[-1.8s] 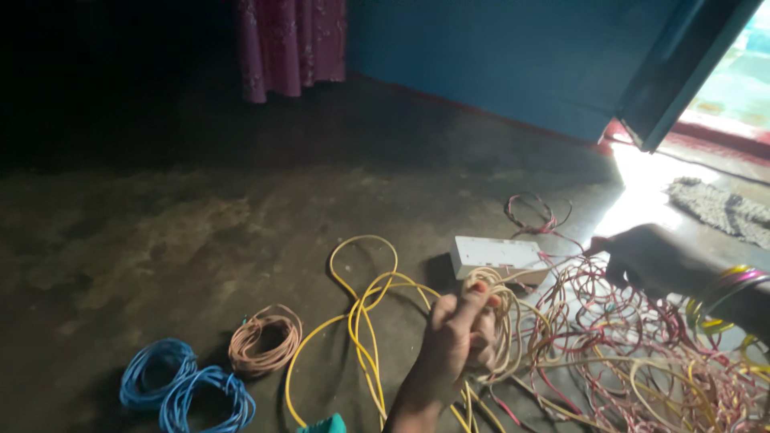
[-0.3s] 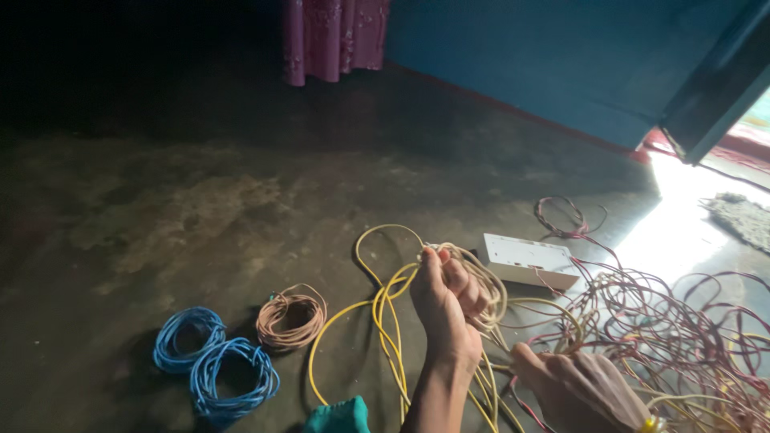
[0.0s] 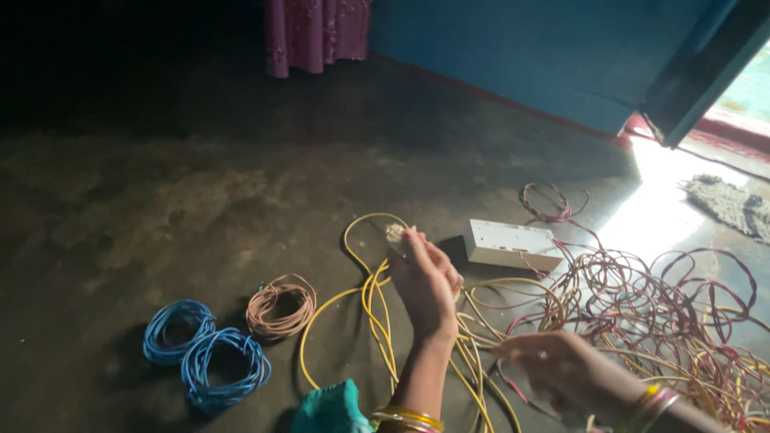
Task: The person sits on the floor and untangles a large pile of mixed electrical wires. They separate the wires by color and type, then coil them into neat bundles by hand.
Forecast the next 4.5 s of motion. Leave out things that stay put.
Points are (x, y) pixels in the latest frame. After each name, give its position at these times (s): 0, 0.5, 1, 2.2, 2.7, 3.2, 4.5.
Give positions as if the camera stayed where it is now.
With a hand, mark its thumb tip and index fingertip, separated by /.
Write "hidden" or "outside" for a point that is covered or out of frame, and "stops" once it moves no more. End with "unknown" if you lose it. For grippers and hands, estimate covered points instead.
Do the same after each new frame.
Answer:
beige wire coil: (415, 255) (480, 268) (509, 286) (500, 281) (453, 275) (467, 267) (584, 343)
left hand: (410, 231)/(428, 245) (529, 275)/(508, 268) (544, 285)/(525, 289) (467, 245)/(502, 258) (427, 241)/(453, 252) (506, 264)/(491, 264) (579, 298)/(597, 329)
right hand: (518, 358)/(501, 359) (549, 333)/(546, 332) (632, 294)/(644, 285) (533, 323)/(526, 332) (505, 393)/(517, 383) (515, 386)/(507, 372) (597, 281)/(578, 293)

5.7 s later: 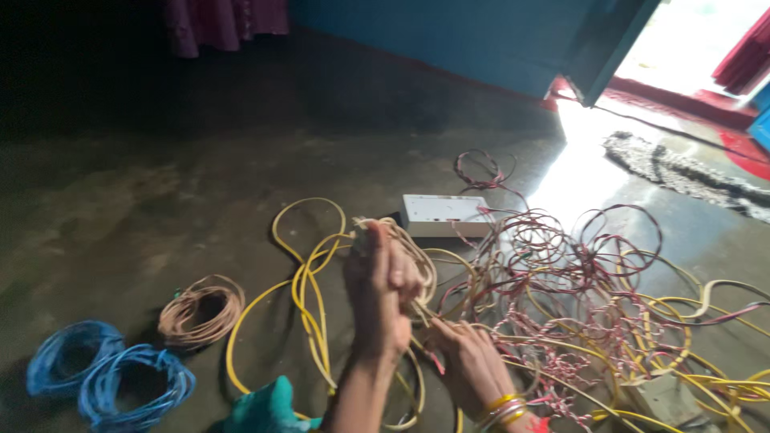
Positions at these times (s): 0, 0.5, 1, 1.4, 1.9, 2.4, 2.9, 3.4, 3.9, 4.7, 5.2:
beige wire coil: (402, 265) (429, 240) (402, 262) (439, 287) (458, 295) (441, 294) (440, 291) (407, 293) (399, 283) (400, 264) (457, 286)
left hand: (377, 227)/(391, 250) (465, 247)/(451, 256) (457, 276)/(431, 250) (490, 312)/(463, 282) (479, 302)/(469, 307) (472, 296)/(459, 312) (472, 294)/(454, 313) (424, 261)/(413, 290) (410, 254)/(402, 292) (424, 252)/(421, 276) (412, 259)/(437, 266)
right hand: (440, 358)/(432, 316) (455, 348)/(452, 320) (491, 332)/(473, 315) (508, 306)/(495, 295) (560, 277)/(545, 267) (562, 322)/(572, 315) (524, 325)/(527, 303) (550, 343)/(539, 339) (563, 304)/(563, 286) (532, 240)/(505, 262) (518, 213)/(506, 208)

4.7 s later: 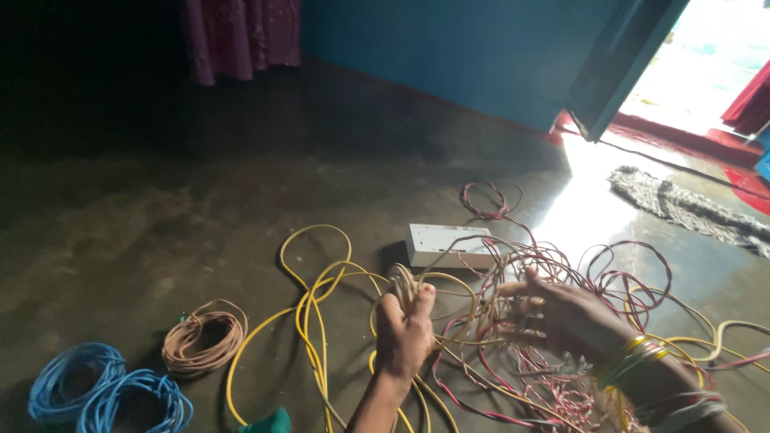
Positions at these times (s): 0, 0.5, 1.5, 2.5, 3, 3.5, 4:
beige wire coil: (404, 295) (462, 320) (356, 276) (407, 278) (428, 280) (427, 283) (403, 285)
left hand: (429, 284)/(425, 308) (419, 292)/(443, 300) (309, 252)/(329, 249) (357, 255)/(389, 249) (398, 272)/(427, 270) (388, 273)/(421, 271) (359, 266)/(390, 257)
right hand: (535, 275)/(508, 297) (522, 249)/(510, 243) (397, 348)/(384, 335) (464, 299)/(474, 343) (435, 310)/(451, 347) (451, 284)/(482, 269) (456, 328)/(465, 299)

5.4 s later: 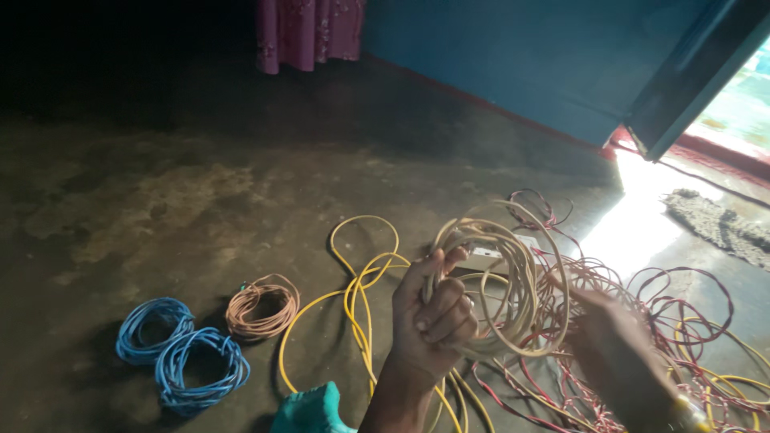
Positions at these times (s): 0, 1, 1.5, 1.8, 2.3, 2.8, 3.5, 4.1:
beige wire coil: (491, 286) (437, 265) (484, 280) (486, 291) (481, 290) (483, 290) (494, 294) (489, 293)
left hand: (432, 257)/(464, 256) (397, 247)/(417, 244) (449, 253)/(472, 255) (463, 265)/(476, 278) (456, 266)/(457, 274) (469, 271)/(463, 291) (476, 268)/(480, 276) (471, 271)/(483, 274)
right hand: (554, 283)/(540, 273) (554, 350)/(553, 363) (540, 278)/(536, 263) (493, 268)/(490, 253) (533, 280)/(493, 287) (509, 297)/(492, 295) (505, 306)/(499, 300) (488, 339)/(489, 302)

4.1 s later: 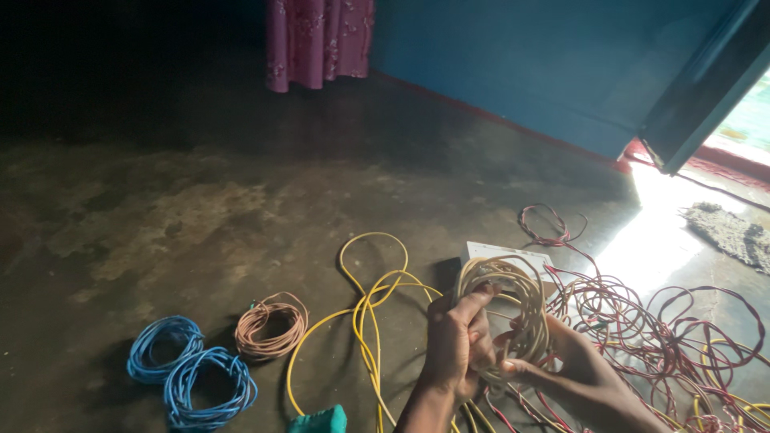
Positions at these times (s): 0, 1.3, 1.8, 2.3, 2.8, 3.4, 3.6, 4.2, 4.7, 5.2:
beige wire coil: (503, 315) (494, 320) (491, 315) (484, 316) (497, 343) (516, 412) (526, 407) (513, 372) (516, 368) (444, 303)
left hand: (484, 293)/(497, 296) (481, 290)/(471, 318) (463, 290)/(471, 302) (462, 298)/(469, 303) (488, 288)/(481, 308) (558, 372)/(560, 380) (562, 376)/(564, 374) (534, 332)/(535, 331) (525, 340)/(512, 347) (421, 305)/(389, 302)
right hand: (503, 365)/(503, 324) (541, 422)/(540, 415) (566, 339)/(540, 335) (519, 343)/(540, 360) (540, 357)/(551, 331) (566, 390)/(565, 365) (569, 386)/(572, 360) (559, 383)/(543, 361) (562, 385)/(546, 355) (473, 329)/(460, 309)

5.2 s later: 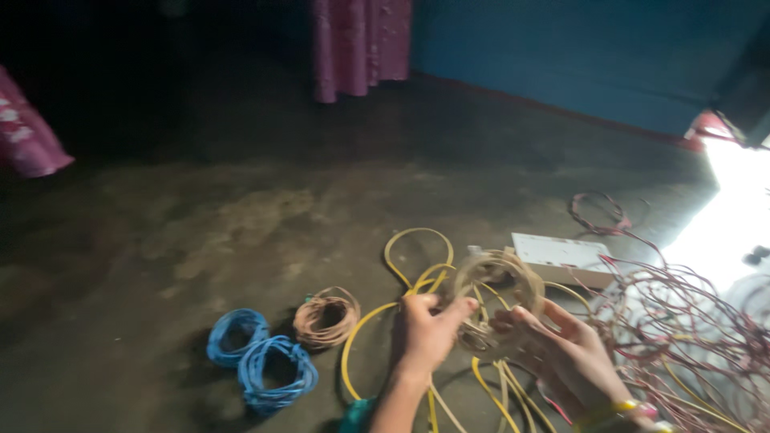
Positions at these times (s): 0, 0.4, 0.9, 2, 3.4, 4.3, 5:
beige wire coil: (498, 298) (346, 286) (299, 305) (285, 301) stops
red and white twisted wire: (716, 409) (716, 409) (716, 409) (716, 409) (716, 409) outside outside
left hand: (473, 298)/(441, 295) (311, 290)/(311, 287) (279, 306)/(271, 292) (577, 304)/(578, 295) (609, 384)/(603, 360) (577, 417)/(575, 403) (668, 378)/(678, 353)
right hand: (526, 319)/(512, 301) (355, 309)/(359, 277) (299, 351)/(308, 320) (612, 328)/(592, 308) (654, 427)/(643, 396) outside outside

